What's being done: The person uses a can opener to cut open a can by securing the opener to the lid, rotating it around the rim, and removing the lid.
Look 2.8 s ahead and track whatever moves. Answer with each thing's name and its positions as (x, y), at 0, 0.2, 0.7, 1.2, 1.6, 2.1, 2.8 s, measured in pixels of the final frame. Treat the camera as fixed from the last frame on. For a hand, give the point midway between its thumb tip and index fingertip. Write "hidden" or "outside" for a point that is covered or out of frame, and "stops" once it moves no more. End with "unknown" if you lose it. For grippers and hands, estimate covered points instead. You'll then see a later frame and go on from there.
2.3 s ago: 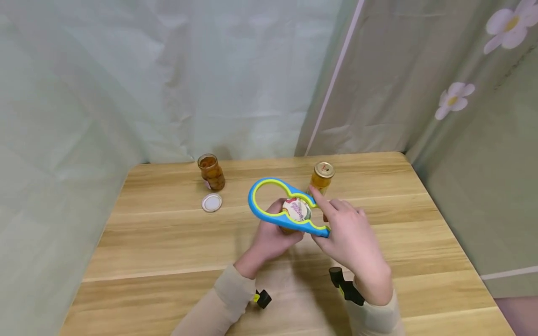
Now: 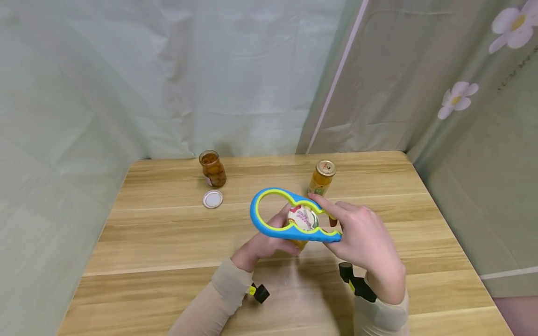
blue and yellow jar opener: (294, 216) (295, 213) (301, 204) (309, 196) (311, 194) (309, 195) hidden
glass jar with yellow fruit pieces: (297, 233) (296, 232) (295, 229) (295, 224) (290, 213) (272, 197) hidden
white printed jar lid: (303, 218) (303, 216) (309, 207) (316, 200) (318, 199) (317, 199) hidden
left hand: (296, 228) (296, 227) (295, 227) (297, 226) (291, 212) (270, 199) unknown
right hand: (308, 216) (308, 215) (314, 207) (320, 201) stops

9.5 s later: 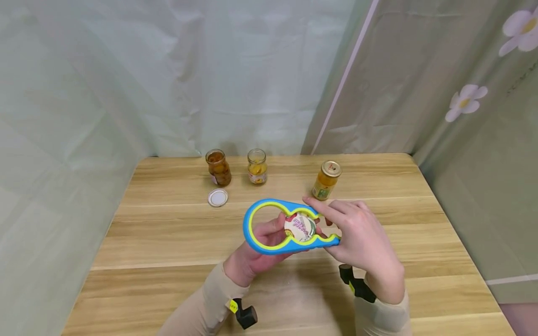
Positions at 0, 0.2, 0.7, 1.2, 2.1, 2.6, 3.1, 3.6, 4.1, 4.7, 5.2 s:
blue and yellow jar opener: (290, 226) (289, 225) (294, 221) (301, 208) (305, 204) (306, 203) (306, 201) (306, 202) (308, 202) (318, 199) (331, 195)
white printed jar lid: (300, 227) (299, 227) (296, 221) (276, 201) (255, 199) stops
left hand: (286, 212) (286, 212) (285, 212) (273, 201) (251, 195) (254, 194) (256, 193) (256, 195) (253, 195) (255, 196) (268, 193)
right hand: (304, 219) (305, 218) (307, 213) (315, 205) (319, 203) (321, 202) (322, 201) (322, 201) (324, 202) (334, 201) (347, 201)

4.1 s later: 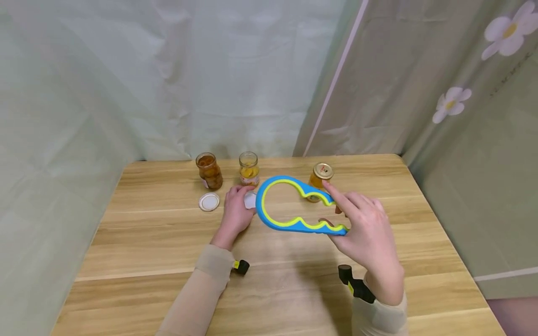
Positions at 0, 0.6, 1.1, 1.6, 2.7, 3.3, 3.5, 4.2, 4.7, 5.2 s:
blue and yellow jar opener: (301, 204) (311, 201) (324, 197) (342, 195) (347, 192) (344, 192) (343, 192) (339, 193) (339, 194) (335, 195)
green-labelled jar of orange fruit: (319, 184) (319, 184) (319, 184) (319, 184) (322, 182) (321, 182) (320, 182) (319, 183) (317, 184) (310, 194)
gold jar lid: (323, 171) (323, 171) (323, 171) (323, 171) (323, 171) (325, 170) (325, 171) (324, 172) (322, 174) (314, 184)
left hand: (246, 198) (247, 199) (261, 196) (281, 189) (313, 181) (317, 186) (317, 185) (317, 183) (315, 184) (310, 196)
right hand: (317, 204) (327, 203) (340, 202) (358, 199) (362, 197) (358, 197) (357, 198) (354, 199) (353, 199) (348, 200)

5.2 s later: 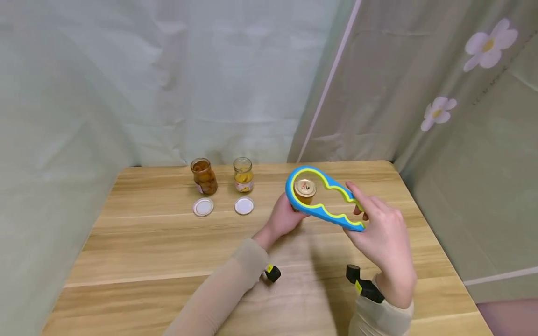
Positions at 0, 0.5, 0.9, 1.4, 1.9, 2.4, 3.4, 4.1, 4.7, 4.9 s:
blue and yellow jar opener: (326, 199) (306, 205) (297, 210) (293, 216) (293, 217) (289, 212) (290, 214) (291, 218) (289, 230) (289, 230)
green-labelled jar of orange fruit: (302, 198) (289, 220) (290, 224) (291, 227) (291, 230) (288, 227) (288, 230) (289, 234) (290, 246) (291, 247)
gold jar lid: (305, 188) (295, 206) (298, 213) (300, 219) (299, 220) (296, 215) (296, 218) (297, 221) (296, 232) (297, 232)
left hand: (303, 200) (293, 218) (296, 223) (296, 227) (293, 229) (289, 227) (291, 229) (291, 232) (290, 251) (290, 250)
right hand: (339, 204) (319, 209) (311, 213) (307, 218) (303, 220) (301, 218) (302, 218) (303, 220) (301, 227) (302, 228)

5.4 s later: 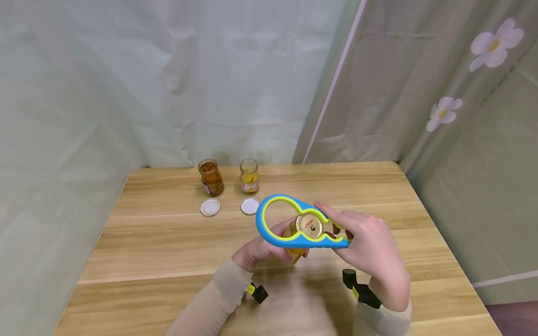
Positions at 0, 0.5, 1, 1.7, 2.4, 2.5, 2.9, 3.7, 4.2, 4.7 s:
blue and yellow jar opener: (302, 223) (312, 216) (324, 211) (332, 208) (341, 205) (341, 204) (340, 204) stops
green-labelled jar of orange fruit: (297, 245) (293, 237) (292, 215) (289, 181) (294, 170) (293, 170) (291, 169) (292, 172) stops
gold jar lid: (309, 226) (318, 219) (330, 215) (338, 212) (346, 209) stops
left hand: (295, 245) (291, 241) (291, 214) (284, 182) (286, 172) (286, 170) (284, 169) (284, 172) stops
right hand: (313, 222) (323, 217) (335, 214) (343, 214) (354, 211) stops

